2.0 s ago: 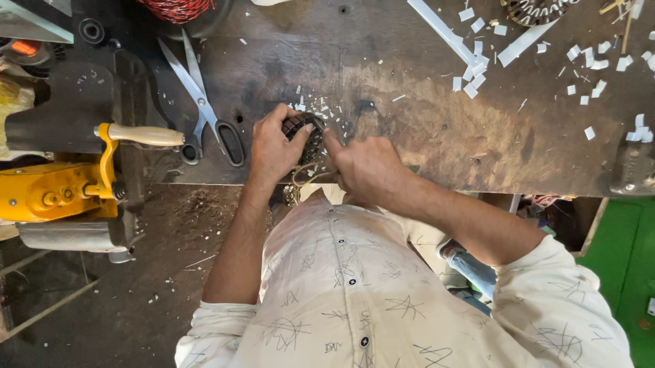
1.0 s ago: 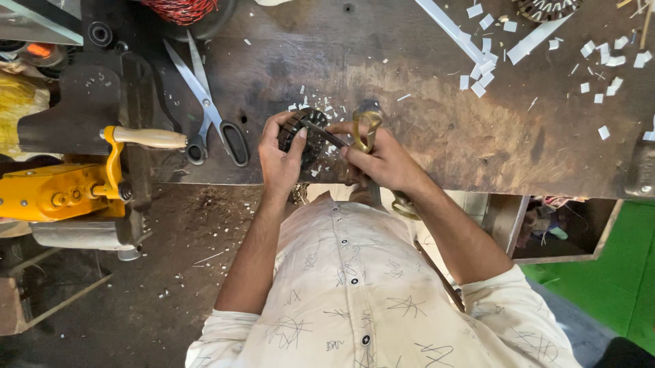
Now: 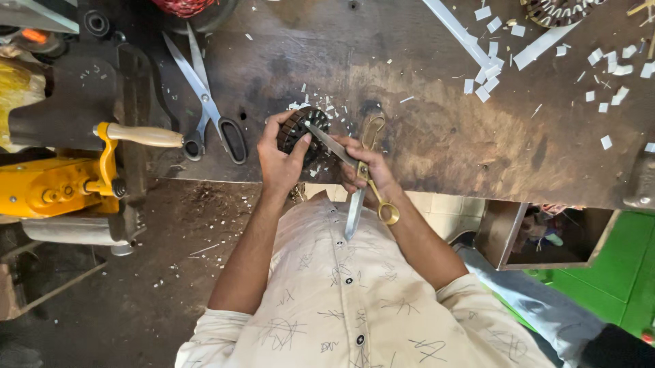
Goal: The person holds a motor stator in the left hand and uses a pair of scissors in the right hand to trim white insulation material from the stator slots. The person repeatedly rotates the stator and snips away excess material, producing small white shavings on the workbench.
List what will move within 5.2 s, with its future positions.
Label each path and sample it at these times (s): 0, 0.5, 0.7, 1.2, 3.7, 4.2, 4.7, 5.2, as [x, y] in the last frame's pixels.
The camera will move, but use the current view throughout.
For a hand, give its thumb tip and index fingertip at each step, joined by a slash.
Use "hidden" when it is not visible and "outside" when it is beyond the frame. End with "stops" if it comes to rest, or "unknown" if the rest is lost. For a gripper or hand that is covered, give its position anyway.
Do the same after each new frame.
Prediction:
dark round slotted motor stator: [304, 133] [303, 138] [305, 137] [308, 136] hidden hidden [178, 173] [266, 124]
large brass-handled scissors: [362, 169] [375, 165] [372, 167] [352, 163] hidden hidden [280, 116] [383, 119]
right hand: [351, 147]/[331, 140] [360, 156]/[345, 144] [359, 157]/[344, 144] [351, 169]/[345, 132] [423, 325]/[425, 319] [406, 291]/[402, 289] [339, 225]/[340, 214] [380, 131]/[378, 83]

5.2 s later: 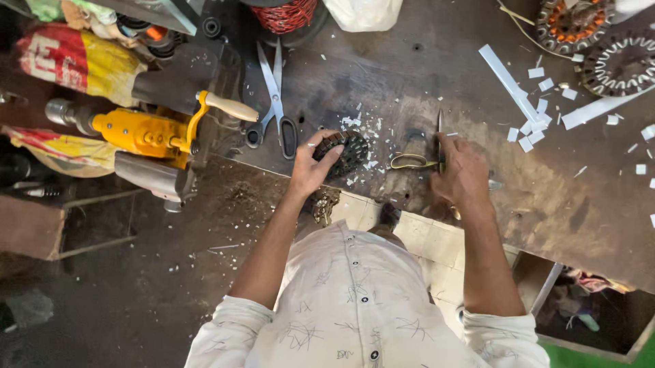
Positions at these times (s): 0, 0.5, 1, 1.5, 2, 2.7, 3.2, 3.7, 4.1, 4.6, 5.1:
dark round slotted motor stator: [343, 152] [362, 150] [366, 140] [370, 139] [370, 138] [371, 139] [371, 139] [369, 138] [369, 137] [368, 143] [373, 146]
large brass-handled scissors: [440, 164] [411, 169] [411, 156] [410, 158] [405, 171] [403, 185] [404, 186] [424, 152] [438, 174] [431, 165] [428, 161]
left hand: [341, 148]/[340, 137] [364, 145]/[359, 134] [371, 138]/[363, 127] [373, 137]/[364, 112] [374, 136]/[368, 122] [374, 137]/[369, 122] [374, 138]/[370, 122] [375, 137]/[370, 123] [374, 135]/[368, 120] [381, 143]/[380, 126] [383, 144]/[386, 129]
right hand: [436, 173]/[442, 134] [407, 166]/[394, 145] [403, 154]/[389, 136] [398, 153]/[387, 143] [402, 180]/[393, 150] [400, 193]/[388, 155] [398, 192]/[387, 156] [412, 153]/[404, 149] [429, 152]/[408, 142] [426, 173]/[412, 147] [425, 167]/[411, 148]

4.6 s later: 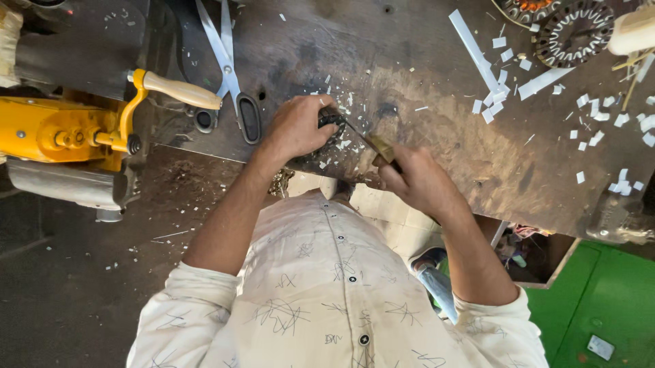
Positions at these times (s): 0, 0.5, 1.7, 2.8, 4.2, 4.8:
large brass-handled scissors: [387, 155] [382, 150] [395, 145] [404, 136] [383, 169] [372, 179]
left hand: [335, 128]/[333, 108] [336, 129]/[340, 112] [335, 131]/[344, 101] [335, 130]/[342, 102] [334, 123]/[331, 103] [338, 109]/[333, 104]
right hand: [384, 167]/[369, 137] [381, 158]/[367, 136] [380, 141]/[366, 135] [387, 134]/[370, 129] [372, 143]/[356, 131] [371, 183]/[357, 150]

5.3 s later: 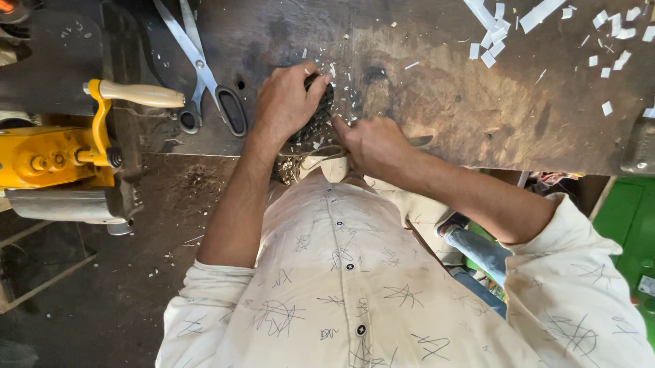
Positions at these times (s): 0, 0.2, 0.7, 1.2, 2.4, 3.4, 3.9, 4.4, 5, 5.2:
large brass-handled scissors: [350, 150] [349, 154] [359, 156] [356, 151] [366, 133] [363, 145] [357, 148] [365, 152] [342, 160] [351, 155]
left hand: [329, 79]/[319, 79] [330, 79]/[318, 80] [327, 78]/[318, 80] [325, 83]/[318, 83] [326, 77]/[316, 78] [325, 78]/[317, 80] [324, 77]/[317, 80] [315, 84]/[310, 81] stops
right hand: [353, 154]/[339, 116] [349, 170]/[345, 122] [350, 165]/[345, 124] [353, 152]/[340, 122] [375, 134]/[353, 111] [358, 147]/[349, 120] [352, 151]/[347, 120] [351, 161]/[348, 128] [339, 166]/[335, 125] [340, 167]/[341, 127]

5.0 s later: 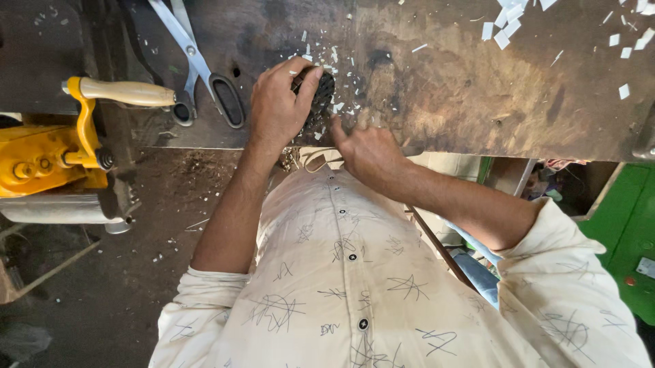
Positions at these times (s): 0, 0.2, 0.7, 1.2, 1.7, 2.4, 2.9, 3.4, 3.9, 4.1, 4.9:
large brass-handled scissors: [344, 153] [353, 149] [362, 144] [364, 145] [352, 145] [354, 146] [361, 146] [358, 154] [337, 147] [361, 151] [351, 149]
left hand: [319, 70]/[313, 71] [318, 70]/[311, 70] [312, 78]/[305, 74] stops
right hand: [341, 159]/[337, 116] [342, 162]/[343, 119] [348, 164]/[346, 123] [351, 151]/[346, 120] [337, 164]/[339, 115] [339, 167]/[338, 115] [352, 155]/[345, 116] [342, 163]/[341, 126] [340, 146]/[325, 110] [342, 160]/[339, 125] [337, 161]/[334, 124]

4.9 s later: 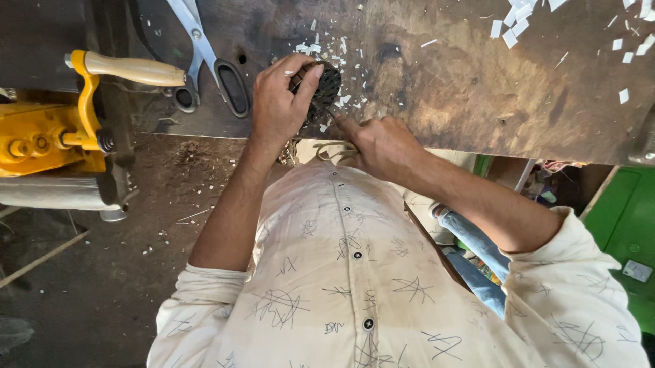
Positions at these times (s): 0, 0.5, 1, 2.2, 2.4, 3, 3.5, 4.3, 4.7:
dark round slotted motor stator: [316, 90] [317, 93] [314, 92] [313, 91] [311, 94] [309, 93] [305, 95] [304, 94] [300, 100]
large brass-handled scissors: [356, 145] [361, 154] [356, 152] [341, 138] [348, 149] [360, 146] [354, 134] [378, 140] [395, 157]
left hand: [320, 67]/[314, 67] [320, 68]/[315, 66] [311, 73]/[308, 67] [311, 70]/[308, 64] [311, 67]/[307, 63] [301, 78]/[299, 73] [297, 80]/[296, 74] [289, 84]/[291, 77] [302, 92]/[297, 74]
right hand: [342, 157]/[340, 118] [347, 153]/[344, 126] [351, 147]/[341, 121] [344, 150]/[329, 113] [350, 147]/[330, 113] [347, 152]/[339, 121] [339, 136]/[330, 117] [358, 127]/[345, 114] [378, 135]/[361, 124]

